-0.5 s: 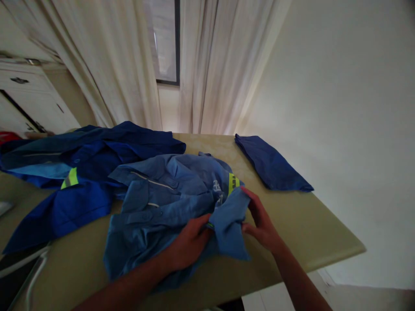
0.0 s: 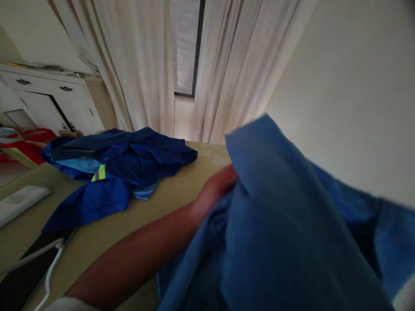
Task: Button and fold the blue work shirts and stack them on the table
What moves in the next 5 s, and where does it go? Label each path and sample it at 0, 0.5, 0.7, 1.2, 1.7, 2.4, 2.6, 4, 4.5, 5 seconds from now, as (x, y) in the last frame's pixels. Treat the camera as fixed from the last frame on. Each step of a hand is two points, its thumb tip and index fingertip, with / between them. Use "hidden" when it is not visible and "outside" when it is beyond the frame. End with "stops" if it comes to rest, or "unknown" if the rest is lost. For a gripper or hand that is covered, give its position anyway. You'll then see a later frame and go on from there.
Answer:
light blue short-sleeved work shirt: (201, 196) (210, 186) (208, 190) (210, 180) (211, 180) (208, 180) (212, 174) (210, 186) (210, 208) (215, 229)

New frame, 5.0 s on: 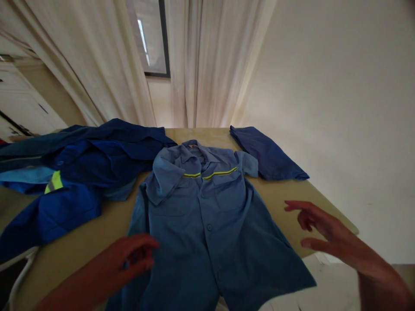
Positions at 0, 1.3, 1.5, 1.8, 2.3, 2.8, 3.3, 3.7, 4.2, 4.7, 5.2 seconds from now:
light blue short-sleeved work shirt: (204, 216) (200, 208) (200, 201) (199, 194) (199, 192) (199, 197) (202, 194) (201, 195) (201, 195) (200, 189) (200, 189)
left hand: (154, 244)/(160, 236) (144, 147)/(141, 149) (181, 153)/(187, 150) (182, 143)/(186, 142) (156, 156)/(158, 152) (157, 160)/(159, 154) (200, 166)/(199, 173) (196, 164)/(196, 169) (195, 162)/(196, 166) (198, 159)/(198, 164) (202, 166)/(201, 168)
right hand: (293, 237)/(279, 206) (202, 150)/(208, 148) (200, 150)/(202, 143) (207, 131)/(206, 127) (199, 171)/(198, 164) (196, 175)/(198, 167) (201, 174)/(200, 175) (198, 174)/(198, 174) (199, 170)/(199, 172) (201, 160)/(199, 159) (202, 187)/(201, 184)

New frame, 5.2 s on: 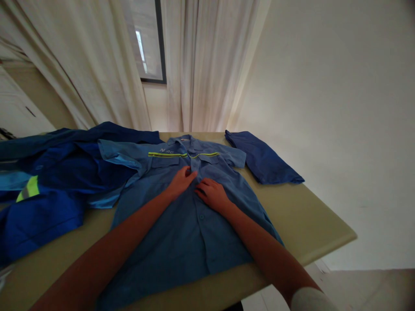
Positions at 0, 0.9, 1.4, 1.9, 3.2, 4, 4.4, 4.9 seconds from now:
light blue short-sleeved work shirt: (195, 194) (193, 196) (191, 198) (192, 198) (192, 197) (190, 196) (186, 200) (188, 199)
left hand: (196, 171)/(195, 172) (196, 178)/(192, 182) (200, 185)/(196, 190) (207, 199)/(198, 206) (207, 199)/(195, 206) (209, 200)/(200, 206) (214, 234)/(206, 222) (220, 233)/(223, 214)
right hand: (196, 192)/(195, 190) (197, 187)/(197, 188) (201, 213)/(203, 210) (203, 216)/(201, 215) (203, 211)/(204, 214) (202, 207)/(209, 204) (221, 194)/(224, 198) (233, 240)/(227, 214)

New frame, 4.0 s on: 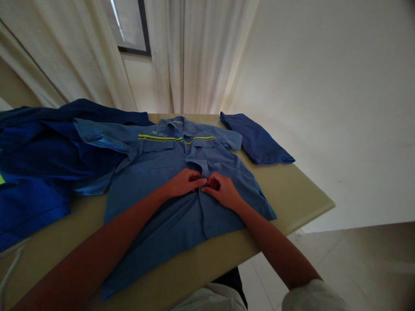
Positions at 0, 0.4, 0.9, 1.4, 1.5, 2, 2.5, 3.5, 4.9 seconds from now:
light blue short-sleeved work shirt: (188, 178) (185, 183) (187, 182) (189, 179) (191, 181) (193, 189) (194, 187) (183, 192) (191, 193)
left hand: (208, 182)/(198, 188) (215, 212)/(207, 202) (221, 211)/(223, 194) (216, 212)/(215, 207) (223, 214)/(222, 214) (221, 293)/(229, 252) (219, 252)/(228, 248) (53, 203)/(78, 174) (164, 141)/(172, 138)
right hand: (201, 188)/(207, 186) (221, 174)/(223, 179) (232, 216)/(225, 194) (273, 174)/(270, 173) (284, 163)/(281, 164) (264, 178)/(263, 167) (267, 203)/(269, 212) (183, 272)/(181, 267) (197, 140)/(190, 138)

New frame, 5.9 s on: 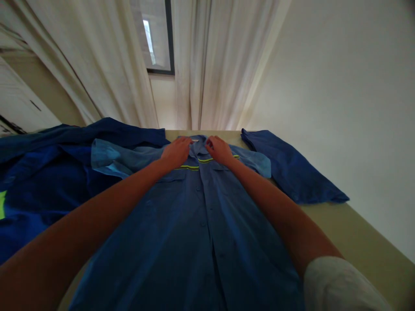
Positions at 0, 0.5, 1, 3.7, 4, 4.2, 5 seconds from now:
light blue short-sleeved work shirt: (202, 209) (204, 219) (206, 218) (164, 197) (187, 213) (204, 225) (205, 221)
left hand: (188, 151)/(191, 149) (197, 189)/(199, 187) (200, 185)/(202, 186) (202, 187)/(203, 187) unknown
right hand: (206, 148)/(206, 146) (210, 184)/(207, 181) (206, 186)/(204, 183) unknown

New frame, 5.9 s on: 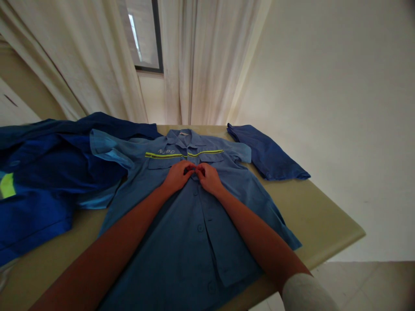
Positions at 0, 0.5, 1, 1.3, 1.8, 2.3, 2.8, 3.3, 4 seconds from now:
left hand: (193, 171)/(196, 168) (190, 169)/(193, 168) (196, 186)/(194, 187) (194, 194)/(195, 194) (199, 190)/(200, 190) (197, 190)/(198, 192) (196, 189)/(196, 189) (197, 191)/(195, 190) (196, 192)/(199, 190)
right hand: (197, 171)/(195, 171) (200, 167)/(200, 167) (205, 188)/(203, 186) (205, 188)/(203, 187) (205, 188)/(202, 186) (204, 187)/(200, 192) (201, 190)/(198, 190) (201, 190)/(197, 189) (199, 189)/(200, 190)

